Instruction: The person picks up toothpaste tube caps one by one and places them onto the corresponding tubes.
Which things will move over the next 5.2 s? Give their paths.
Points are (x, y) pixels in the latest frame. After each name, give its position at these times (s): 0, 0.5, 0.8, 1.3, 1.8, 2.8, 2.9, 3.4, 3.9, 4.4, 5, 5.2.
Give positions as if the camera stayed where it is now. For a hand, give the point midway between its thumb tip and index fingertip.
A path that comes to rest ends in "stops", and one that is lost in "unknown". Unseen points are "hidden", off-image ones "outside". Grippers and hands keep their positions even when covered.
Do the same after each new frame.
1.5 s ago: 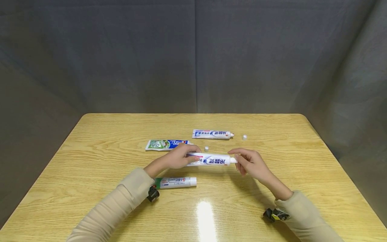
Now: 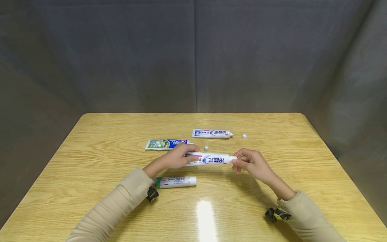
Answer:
small white toothpaste cap: (234, 159) (233, 158) (234, 159) (233, 158) (232, 159) (230, 166) stops
left hand: (200, 156) (200, 155) (200, 156) (200, 155) (200, 156) (198, 158) (198, 158) (198, 159) (199, 160) (199, 157) (194, 155) (192, 155)

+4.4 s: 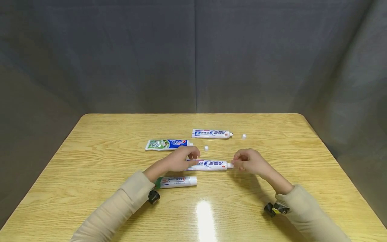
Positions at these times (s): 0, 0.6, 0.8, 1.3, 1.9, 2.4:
left hand: (199, 157) (194, 155) (192, 155) (185, 151) (179, 145) (173, 140)
right hand: (231, 160) (231, 158) (229, 157) (223, 155) (214, 149) (208, 146)

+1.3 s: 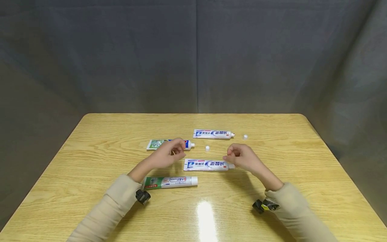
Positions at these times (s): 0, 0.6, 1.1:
left hand: (187, 151) (180, 145) (174, 140)
right hand: (225, 155) (215, 149) (209, 146)

